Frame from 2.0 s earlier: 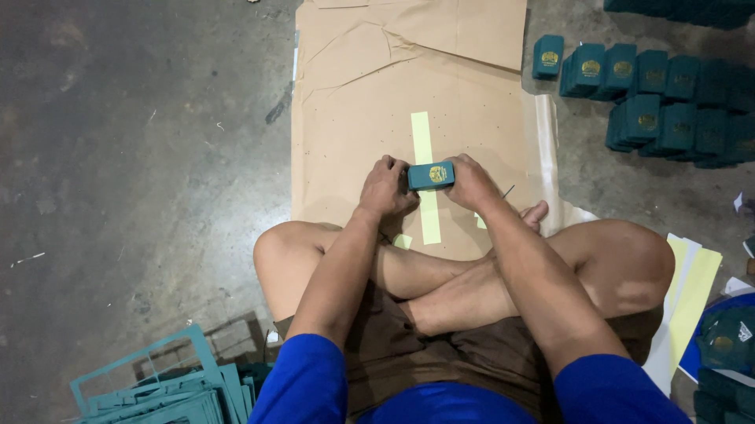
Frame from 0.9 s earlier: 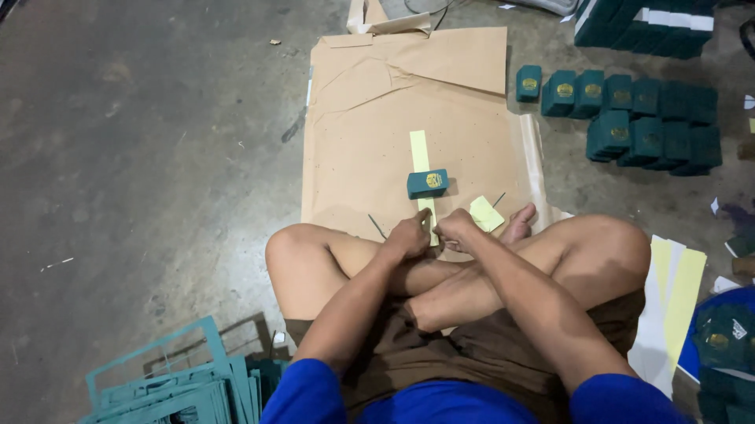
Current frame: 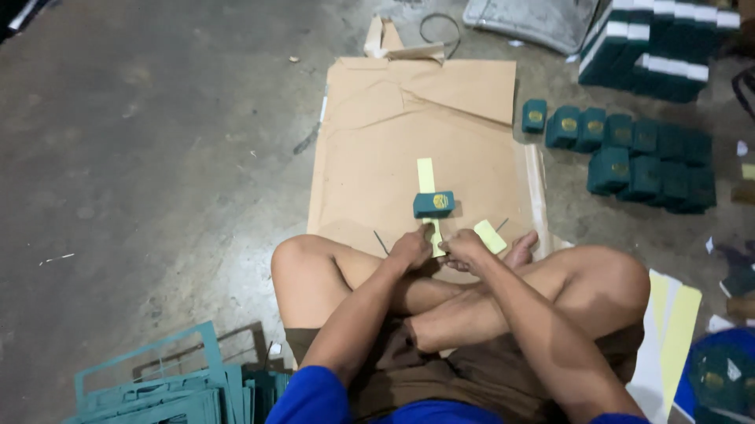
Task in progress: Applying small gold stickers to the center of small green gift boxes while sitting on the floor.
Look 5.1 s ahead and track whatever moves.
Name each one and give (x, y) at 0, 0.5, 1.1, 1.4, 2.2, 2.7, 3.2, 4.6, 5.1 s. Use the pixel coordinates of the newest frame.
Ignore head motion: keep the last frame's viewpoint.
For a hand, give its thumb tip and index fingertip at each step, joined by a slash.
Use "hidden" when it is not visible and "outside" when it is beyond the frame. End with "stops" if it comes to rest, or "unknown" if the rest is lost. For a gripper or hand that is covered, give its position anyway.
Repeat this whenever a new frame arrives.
yellow and white paper strip: (431, 220) (427, 189) (424, 187) (423, 187) (426, 191) stops
left hand: (429, 245)/(427, 223) (428, 231)/(425, 225) (418, 222)/(416, 224) (416, 222)/(418, 224) (419, 227)/(421, 230) stops
right hand: (441, 247)/(444, 252) (448, 223)/(440, 223) (426, 225)/(425, 223) (426, 222)/(427, 222) (428, 229)/(428, 224) (432, 231)/(433, 226) stops

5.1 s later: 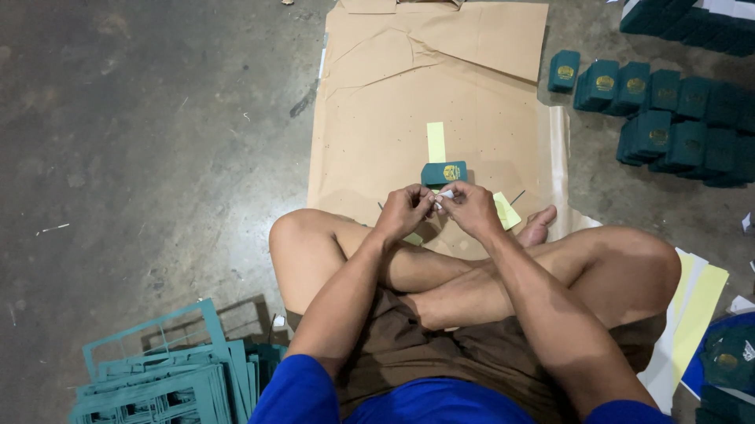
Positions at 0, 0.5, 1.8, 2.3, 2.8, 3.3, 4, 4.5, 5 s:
yellow and white paper strip: (438, 158) (436, 159) (433, 158) (429, 158) (431, 159) (432, 159) (436, 194) stops
small yellow backing paper piece: hidden hidden hidden hidden (440, 197) (448, 202) (459, 201) hidden hidden
left hand: (433, 197)/(433, 201) (430, 199)/(433, 204) (431, 199)/(432, 205) (424, 192)/(429, 199) (429, 193)/(426, 195) (436, 199)/(449, 217) (438, 210)/(450, 217) (416, 198)/(408, 190) (433, 188)/(433, 156)
right hand: (440, 198)/(440, 197) (439, 199)/(434, 191) (437, 202)/(436, 193) (441, 206)/(434, 203) (445, 200)/(447, 179) (445, 207)/(446, 198) (454, 204)/(458, 202) (468, 189)/(473, 163) (461, 187)/(459, 172)

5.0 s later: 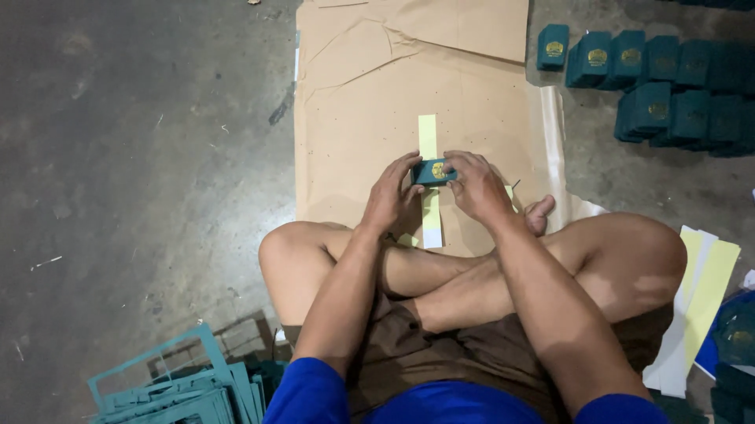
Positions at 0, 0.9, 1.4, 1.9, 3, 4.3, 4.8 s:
yellow and white paper strip: (431, 193) (431, 193) (431, 193) (431, 193) (431, 193) (421, 192) (405, 203)
left hand: (422, 189)/(418, 155) (424, 172)/(419, 158) (422, 170)/(413, 171) (422, 170)/(413, 171) (426, 178)/(420, 150) (414, 171)/(405, 156) (411, 169)/(404, 153)
right hand: (451, 184)/(447, 169) (452, 181)/(445, 170) (456, 176)/(450, 159) (470, 168)/(456, 172) (452, 170)/(448, 154) (427, 131)/(423, 102) (425, 160)/(423, 157)

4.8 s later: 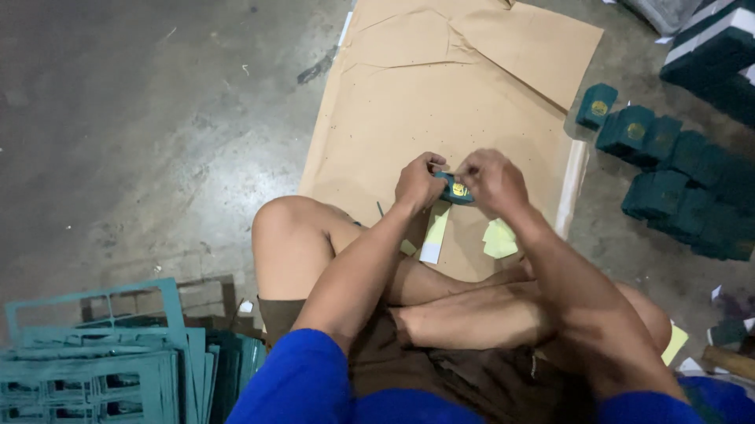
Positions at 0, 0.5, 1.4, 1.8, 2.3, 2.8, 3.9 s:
stack of green cards with gold logo: (455, 188) (452, 194) (461, 193) (471, 193) (461, 190) (460, 189) (456, 188)
yellow and white paper strip: (440, 212) (449, 194) (449, 205) (454, 208) (447, 210) (451, 205) (454, 187)
left hand: (443, 180)/(440, 163) (437, 191)/(447, 179) (440, 203)/(450, 197) (453, 208)/(454, 200) (446, 199)/(450, 188) (440, 201)/(444, 192) (441, 200)/(442, 190)
right hand: (466, 177)/(464, 173) (465, 195)/(460, 194) (460, 202)/(459, 205) (462, 202)/(459, 205) (454, 233)/(451, 228) (451, 226)/(449, 216) (458, 201)/(459, 196)

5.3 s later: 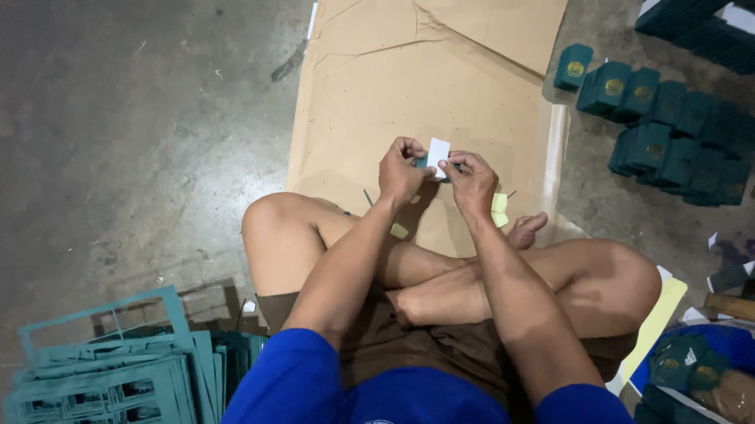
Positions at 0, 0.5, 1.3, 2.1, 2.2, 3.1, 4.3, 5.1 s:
stack of green cards with gold logo: (435, 165) (440, 173) (452, 164) (448, 158) (452, 160) (443, 186) (444, 171) outside
yellow and white paper strip: (438, 158) (438, 162) (449, 174) (439, 166) (442, 168) (443, 185) (444, 169) outside
left hand: (435, 169)/(422, 153) (436, 166)/(424, 157) (440, 164)/(436, 160) (437, 158)/(432, 156) (435, 161)/(431, 157) (442, 195)/(451, 140) (437, 181)/(434, 131) (448, 214)/(409, 148)
right hand: (443, 162)/(448, 161) (447, 159)/(462, 162) (450, 150)/(464, 146) (445, 148)/(462, 136) (446, 149)/(460, 134) (450, 174)/(462, 136) (445, 184)/(459, 147) outside

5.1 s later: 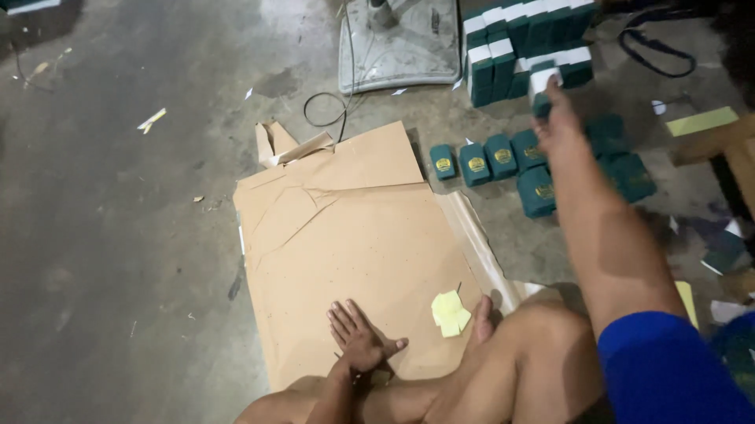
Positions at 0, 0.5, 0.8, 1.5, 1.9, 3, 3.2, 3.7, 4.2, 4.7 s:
stack of green cards with gold logo: (544, 94) (537, 60) (540, 65) (518, 69) stops
yellow and white paper strip: (544, 80) (535, 46) (531, 49) (518, 57) stops
left hand: (407, 342)/(347, 302) (411, 336)/(353, 297) (410, 335)/(353, 296) (401, 347)/(344, 297) (392, 356)/(336, 308) (398, 343)/(389, 337) (400, 339)/(391, 334) (401, 341)/(391, 334) (404, 345)/(396, 337) (404, 347)/(398, 339)
right hand: (555, 77)/(551, 91) (547, 48)/(556, 62) (557, 52)/(562, 63) (529, 197)/(529, 178) (497, 273)/(505, 247) (580, 304)/(581, 289) (619, 314)/(627, 303) (632, 372)/(642, 356) (629, 372)/(634, 358) (629, 378)/(639, 358)

